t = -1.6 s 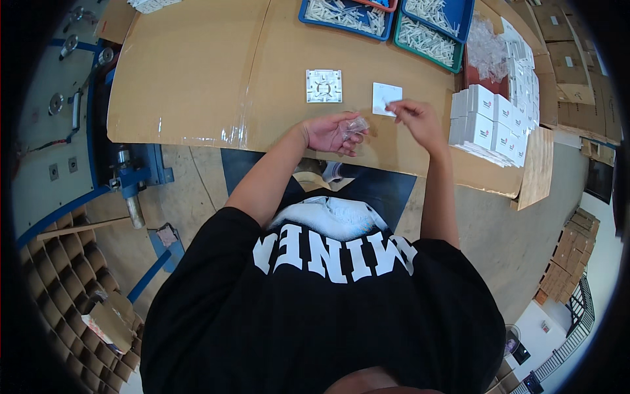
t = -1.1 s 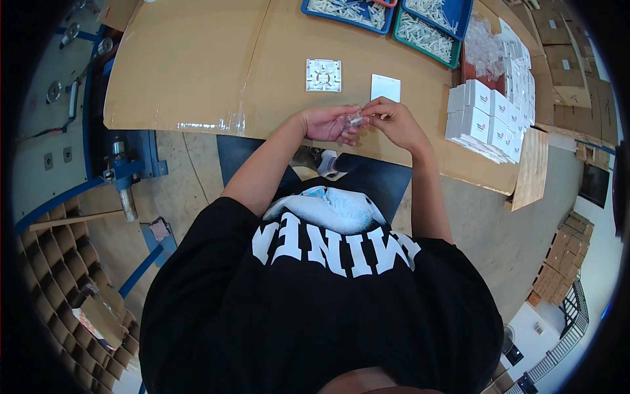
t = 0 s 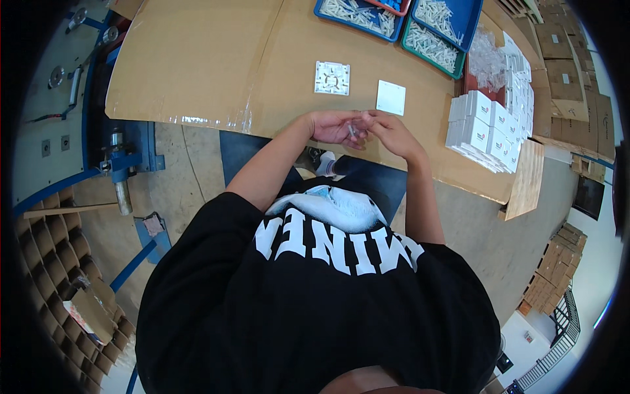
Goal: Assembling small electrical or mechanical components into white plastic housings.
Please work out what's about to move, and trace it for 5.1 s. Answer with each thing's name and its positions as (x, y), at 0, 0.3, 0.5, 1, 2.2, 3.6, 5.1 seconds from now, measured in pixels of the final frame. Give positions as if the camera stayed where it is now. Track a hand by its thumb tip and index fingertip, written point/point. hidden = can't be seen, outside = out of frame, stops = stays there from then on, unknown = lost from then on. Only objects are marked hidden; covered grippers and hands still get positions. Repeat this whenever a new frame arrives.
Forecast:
right hand: (366, 116)/(361, 124) (397, 71)/(393, 76) (392, 40)/(391, 40) (359, 19)/(354, 17) (379, 118)/(380, 115) (377, 103)/(370, 116) (399, 94)/(397, 91)

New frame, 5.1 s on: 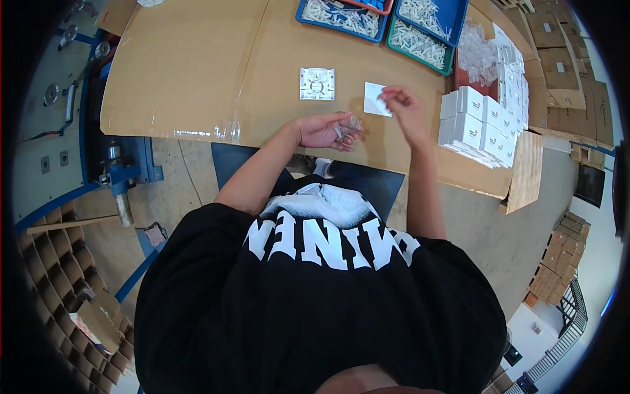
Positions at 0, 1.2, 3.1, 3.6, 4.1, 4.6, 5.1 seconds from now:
right hand: (386, 95)/(384, 91) (367, 104)/(360, 113) (369, 124)/(367, 122) (362, 127)/(358, 124) (357, 123)/(352, 125) (363, 109)/(358, 115) (376, 35)/(376, 31)

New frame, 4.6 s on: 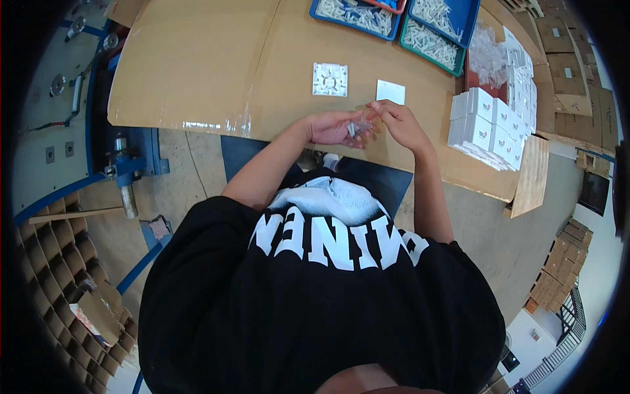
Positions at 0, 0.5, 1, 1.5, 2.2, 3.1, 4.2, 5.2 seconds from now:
small clear plastic bag: (359, 126) (360, 125) (362, 126) (357, 117) (356, 116) (352, 111) (365, 97) (366, 90)
left hand: (359, 109)/(373, 126) (363, 109)/(376, 128) (363, 112)/(377, 131) (355, 106)/(372, 120) (358, 100)/(371, 115) (355, 92)/(367, 107) (363, 87)/(364, 85) (362, 80)/(363, 77)
right hand: (375, 106)/(370, 112) (388, 34)/(389, 30) (382, 26)/(383, 24) (389, 75)/(388, 75) (381, 111)/(379, 107) (363, 109)/(361, 101) (377, 99)/(375, 94) (377, 89)/(374, 86)

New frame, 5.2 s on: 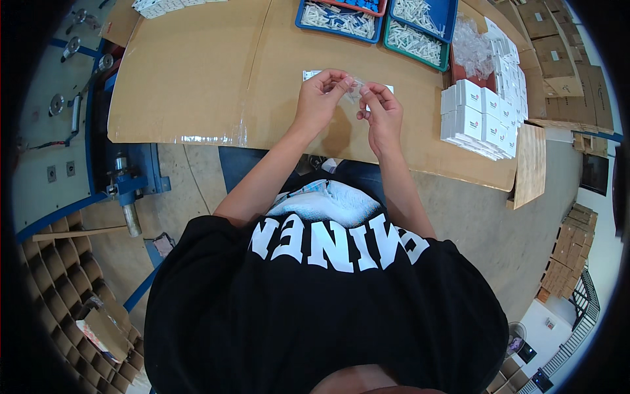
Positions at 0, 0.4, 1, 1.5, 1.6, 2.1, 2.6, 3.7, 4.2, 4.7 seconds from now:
small clear plastic bag: (354, 92) (352, 96) (348, 103) (349, 99) (349, 101) (349, 104) (335, 97) (327, 86) (335, 89) (335, 91)
white plastic housing base: (314, 78) (314, 78) (314, 78) (314, 78) (314, 78) (314, 78) (314, 78) (327, 81) (334, 83) (335, 87)
left hand: (350, 82)/(351, 79) (351, 87)/(353, 83) (350, 96)/(350, 95) (333, 91)/(340, 97) (335, 93)/(339, 94) (336, 102)/(339, 106) (328, 97)/(329, 92) (317, 90)/(317, 86) (329, 101)/(328, 93) (334, 108)/(329, 96)
right hand: (365, 89)/(362, 87) (360, 90)/(359, 88) (356, 100)/(355, 97) (361, 100)/(359, 101) (358, 102)/(359, 104) (355, 108)/(355, 103) (340, 101)/(338, 93) (337, 85)/(336, 82) (345, 91)/(343, 89) (347, 96)/(345, 94)

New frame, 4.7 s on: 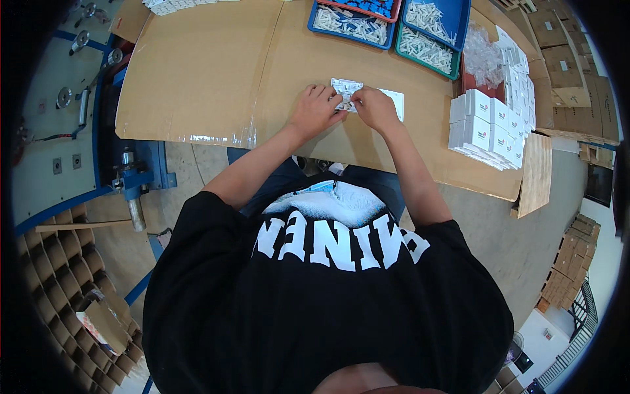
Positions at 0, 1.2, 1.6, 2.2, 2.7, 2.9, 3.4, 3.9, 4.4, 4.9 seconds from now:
small blue plastic connector: hidden hidden hidden hidden hidden hidden hidden outside (378, 57) (351, 84)
left hand: (344, 113)/(339, 101) (321, 139)/(300, 106) (280, 338)/(267, 343) (337, 119)/(334, 78) (340, 116)/(334, 82) stops
right hand: (357, 101)/(355, 99) (365, 102)/(362, 96) (369, 100)/(368, 96) (397, 9)/(396, 7) outside outside outside outside (382, 61)/(381, 53) (352, 87)/(355, 77)

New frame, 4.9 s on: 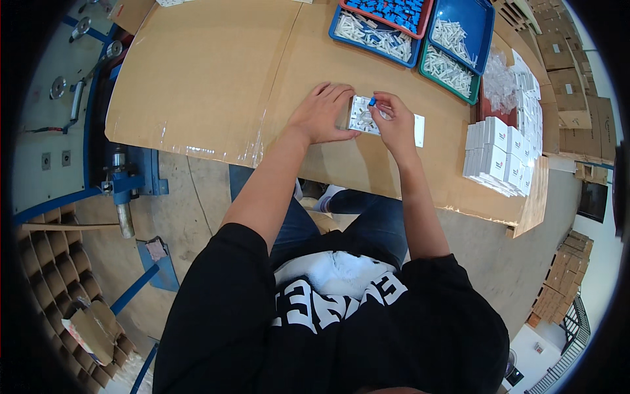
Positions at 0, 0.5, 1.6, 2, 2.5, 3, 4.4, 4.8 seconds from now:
small clear plastic bag: (365, 117) (365, 117) (365, 117) (354, 129) (362, 195) (364, 196) hidden hidden
white plastic housing base: (365, 115) (362, 114) (368, 113) (354, 128) (366, 197) (367, 201) (360, 201) (361, 202)
white square housing cover: (417, 130) (417, 130) (414, 124) (436, 171) (419, 189) (434, 201) (380, 227) (380, 227)
small blue plastic connector: (372, 101) (359, 100) (357, 99) (341, 108) (380, 176) (382, 182) hidden hidden
left hand: (357, 132)/(353, 92) (358, 132)/(353, 90) (355, 129)/(351, 90) (347, 130)/(340, 103) (362, 202)/(376, 160) (355, 186)/(381, 166) (355, 173)/(380, 176) (355, 175)/(378, 175)
right hand: (373, 105)/(377, 95) (365, 109)/(364, 99) (409, 131)/(427, 130) (441, 160)/(443, 152) (449, 180)/(425, 156) (458, 189)/(433, 161) (358, 225)/(370, 198) (357, 227)/(368, 199)

